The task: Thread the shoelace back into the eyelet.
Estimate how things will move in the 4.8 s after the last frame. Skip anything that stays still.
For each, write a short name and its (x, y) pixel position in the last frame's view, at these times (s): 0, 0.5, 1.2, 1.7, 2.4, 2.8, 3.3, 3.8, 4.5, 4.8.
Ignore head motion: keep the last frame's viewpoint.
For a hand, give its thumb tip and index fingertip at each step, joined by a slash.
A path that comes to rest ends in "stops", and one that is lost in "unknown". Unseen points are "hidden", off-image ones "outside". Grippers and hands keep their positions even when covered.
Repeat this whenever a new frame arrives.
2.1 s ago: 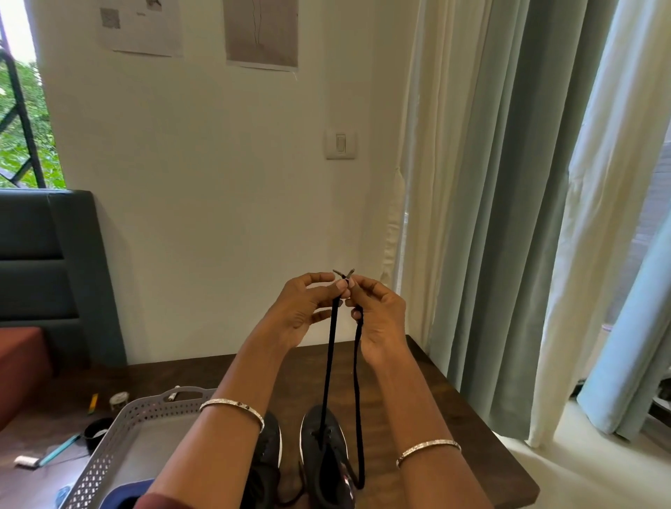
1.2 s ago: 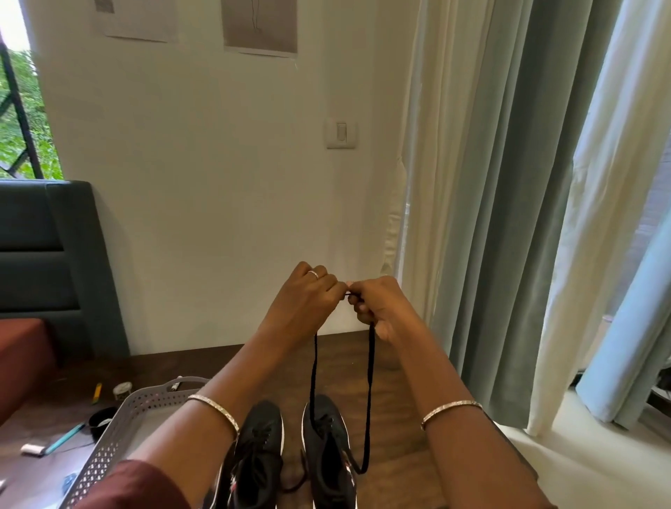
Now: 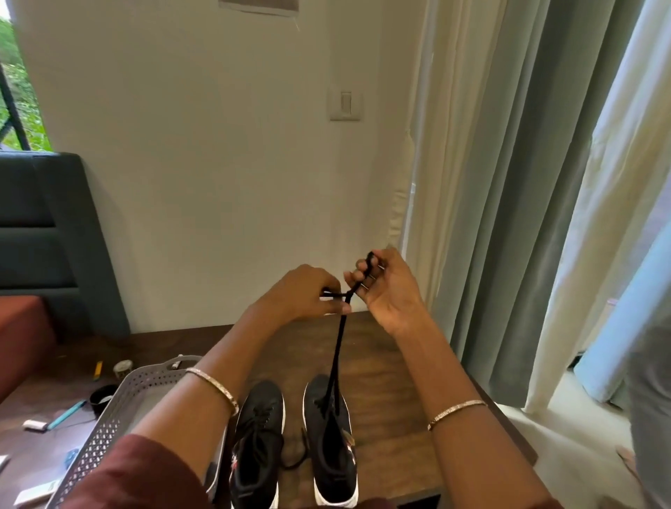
black shoelace: (341, 336) (345, 345) (338, 390) (333, 400) (334, 413) (331, 418) (331, 420) (332, 420) (332, 401) (333, 395)
left hand: (351, 301)/(338, 299) (273, 304)/(262, 320) (289, 382)/(277, 381) (289, 375)/(305, 386) (310, 393)/(319, 410) (320, 418)/(316, 419) (312, 422)/(314, 427) (311, 422)/(313, 428) (312, 386)/(323, 397) (320, 382)/(330, 384)
right hand: (370, 253)/(373, 264) (364, 345)/(371, 345) (404, 359)/(412, 371) (359, 403)/(368, 414) (351, 396)/(362, 397) (346, 416)/(348, 422) (351, 423)/(348, 425) (352, 424)/(348, 428) (353, 378)/(343, 386) (345, 380)/(336, 380)

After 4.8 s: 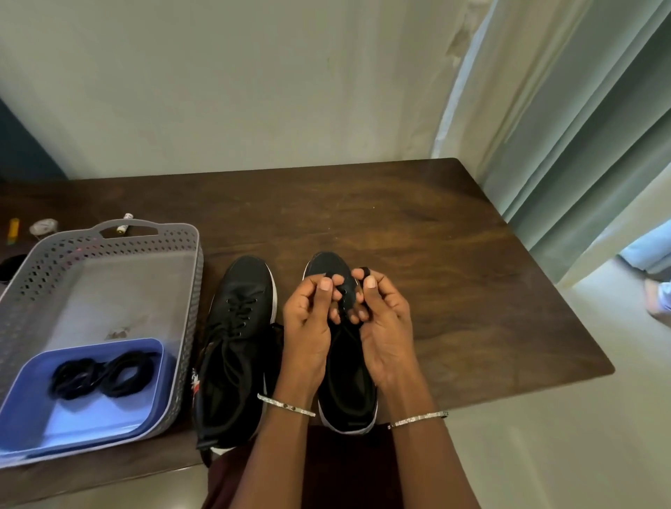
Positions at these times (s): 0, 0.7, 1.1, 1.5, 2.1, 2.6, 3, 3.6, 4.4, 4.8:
black shoelace: (347, 297) (345, 291) (341, 295) (346, 299) (349, 300) (339, 301) (334, 300) (333, 301) (335, 313) (336, 311)
left hand: (327, 278)/(342, 280) (340, 293)/(346, 285) (341, 295)/(339, 283) (345, 294)/(341, 282) (339, 295)/(340, 298) (333, 282)/(347, 293) (331, 285)/(340, 298) (306, 280)/(317, 286) (301, 275)/(303, 302) (302, 275)/(303, 300)
right hand: (367, 276)/(352, 275) (346, 288)/(345, 283) (346, 294)/(338, 289) (353, 277)/(342, 292) (352, 278)/(358, 283) (341, 319)/(341, 295) (338, 305)/(343, 287) (357, 284)/(358, 289) (378, 292)/(376, 302) (379, 294)/(377, 302)

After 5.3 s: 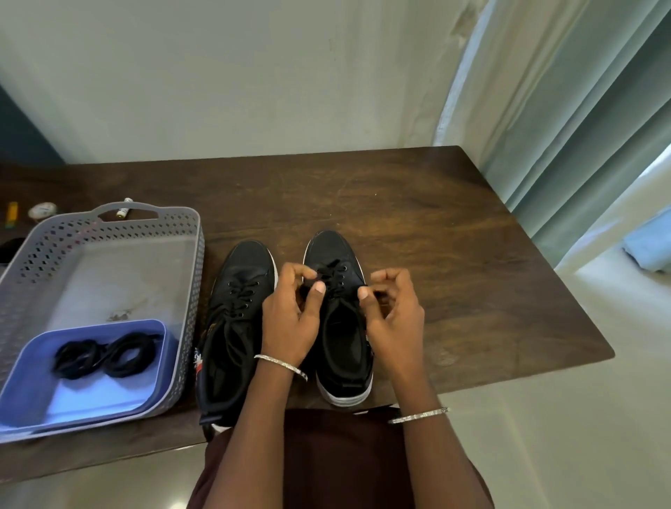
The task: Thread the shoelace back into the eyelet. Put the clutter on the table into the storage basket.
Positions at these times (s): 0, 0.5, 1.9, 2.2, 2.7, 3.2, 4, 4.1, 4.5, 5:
black sneaker with white sole: (339, 319) (332, 317) (337, 315) (338, 305) (345, 287) (354, 283) (366, 262) stops
black sneaker with white sole: (233, 335) (233, 335) (242, 320) (256, 309) (288, 292) (296, 293) (307, 286) stops
left hand: (321, 284)/(315, 281) (328, 337)/(313, 294) (262, 419)/(236, 385) (263, 391)/(261, 376) (312, 359)/(309, 349) (291, 381)/(295, 349) outside outside outside outside
right hand: (366, 289)/(372, 284) (349, 319)/(346, 315) (305, 378)/(333, 367) (331, 382)/(342, 374) (347, 356)/(359, 345) (374, 370)/(377, 344) outside outside outside outside

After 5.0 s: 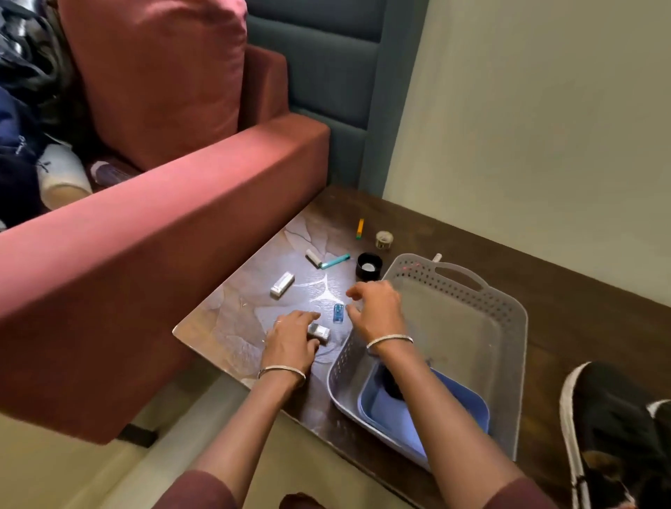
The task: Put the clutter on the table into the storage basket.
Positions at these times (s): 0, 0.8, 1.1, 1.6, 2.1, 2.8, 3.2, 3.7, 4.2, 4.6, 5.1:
white eraser in sleeve: (318, 332) (361, 302) (396, 317) (393, 320) (390, 319) (381, 327) stops
white eraser in sleeve: (282, 284) (282, 284) (282, 284) (282, 284) (282, 284) (282, 284) (285, 283) (373, 280) (414, 324) (399, 329) (398, 333)
small blue sharpener: (338, 313) (384, 280) (419, 321) (407, 331) (411, 318) (393, 304) stops
left hand: (314, 340)/(317, 315) (362, 315)/(356, 298) (404, 321)/(387, 311) (394, 323)/(383, 309) (386, 322)/(377, 313) (312, 291)/(310, 293) (295, 292)/(281, 288) (378, 294)/(366, 284) (376, 317)/(375, 306) (359, 323)/(372, 310) (357, 306)/(359, 301)
right hand: (349, 303)/(347, 292) (379, 291)/(384, 274) (409, 338)/(416, 320) (400, 346)/(409, 329) (406, 328)/(405, 310) (412, 308)/(388, 296) (411, 299)/(401, 288) (405, 295)/(405, 295) (408, 327)/(422, 323) (394, 331)/(406, 332) (403, 314)/(412, 318)

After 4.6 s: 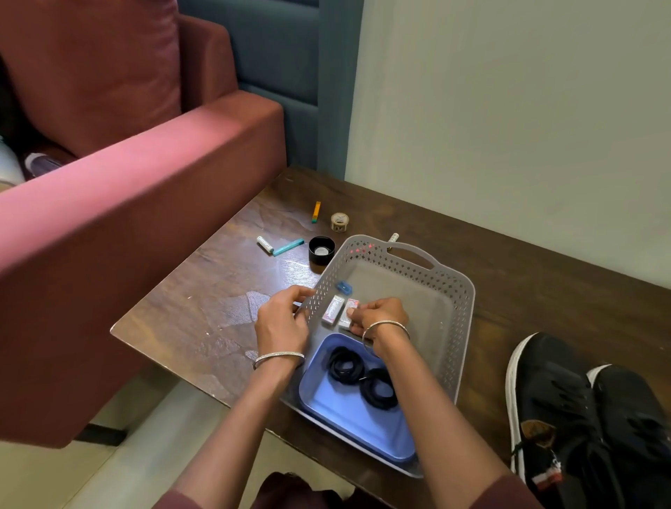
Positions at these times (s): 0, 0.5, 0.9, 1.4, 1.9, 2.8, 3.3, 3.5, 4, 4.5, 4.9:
slim teal case: (288, 247) (288, 247) (288, 247) (281, 249) (285, 234) (362, 319) stops
white battery: (264, 245) (264, 245) (264, 245) (267, 247) (262, 240) (334, 298) (347, 300) (362, 304) (374, 328) stops
left hand: (303, 309)/(315, 296) (299, 292)/(300, 287) (258, 250)/(268, 238) (260, 241)/(270, 238) (264, 240)/(259, 240) (340, 301)/(332, 297) (354, 305)/(345, 300) (369, 313)/(364, 303) (343, 313)/(349, 309) (338, 302)/(345, 298) (312, 232)/(317, 232)
right hand: (345, 315)/(355, 316) (352, 297)/(360, 300) (318, 233)/(315, 232) (298, 236)/(288, 235) (304, 229)/(298, 232) (358, 327)/(367, 325) (367, 305)/(372, 313) (366, 299)/(368, 309) (368, 318)/(388, 325) (368, 306)/(382, 319) (384, 236)/(384, 239)

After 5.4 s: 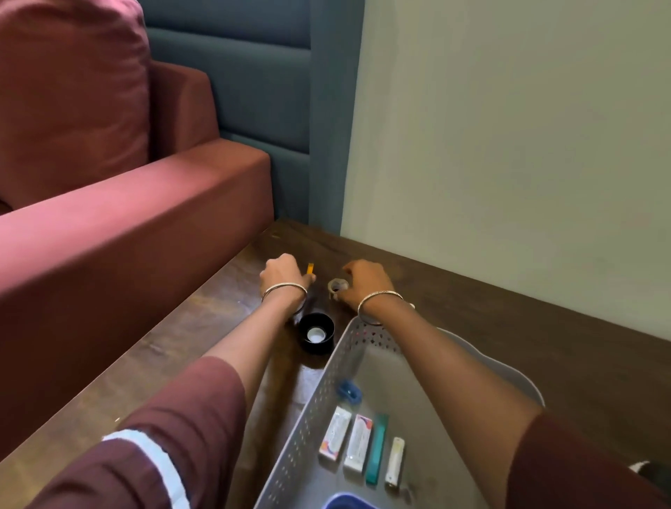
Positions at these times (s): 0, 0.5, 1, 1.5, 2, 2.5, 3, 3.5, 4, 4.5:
slim orange case with green cap: (309, 272) (312, 277) (352, 293) (406, 408) (392, 433) (389, 442) (386, 446) (383, 453) stops
small tape roll: (338, 288) (344, 278) (420, 336) (440, 416) (435, 431) (433, 433) (432, 450) (388, 380) (365, 364) (364, 367)
left hand: (314, 276)/(297, 274) (302, 285)/(289, 275) (351, 314)/(343, 318) (411, 431)/(400, 436) (384, 433)/(363, 435) (380, 465)/(344, 434) (385, 468)/(355, 442) (348, 395)/(350, 395) (330, 362)/(327, 366) (327, 349)/(318, 303)
right hand: (338, 292)/(347, 277) (334, 287)/(348, 272) (402, 352)/(421, 328) (427, 432)/(441, 402) (420, 449)/(436, 417) (416, 454)/(433, 421) (418, 469)/(427, 429) (389, 390)/(386, 361) (368, 381)/(361, 347) (407, 375)/(403, 357)

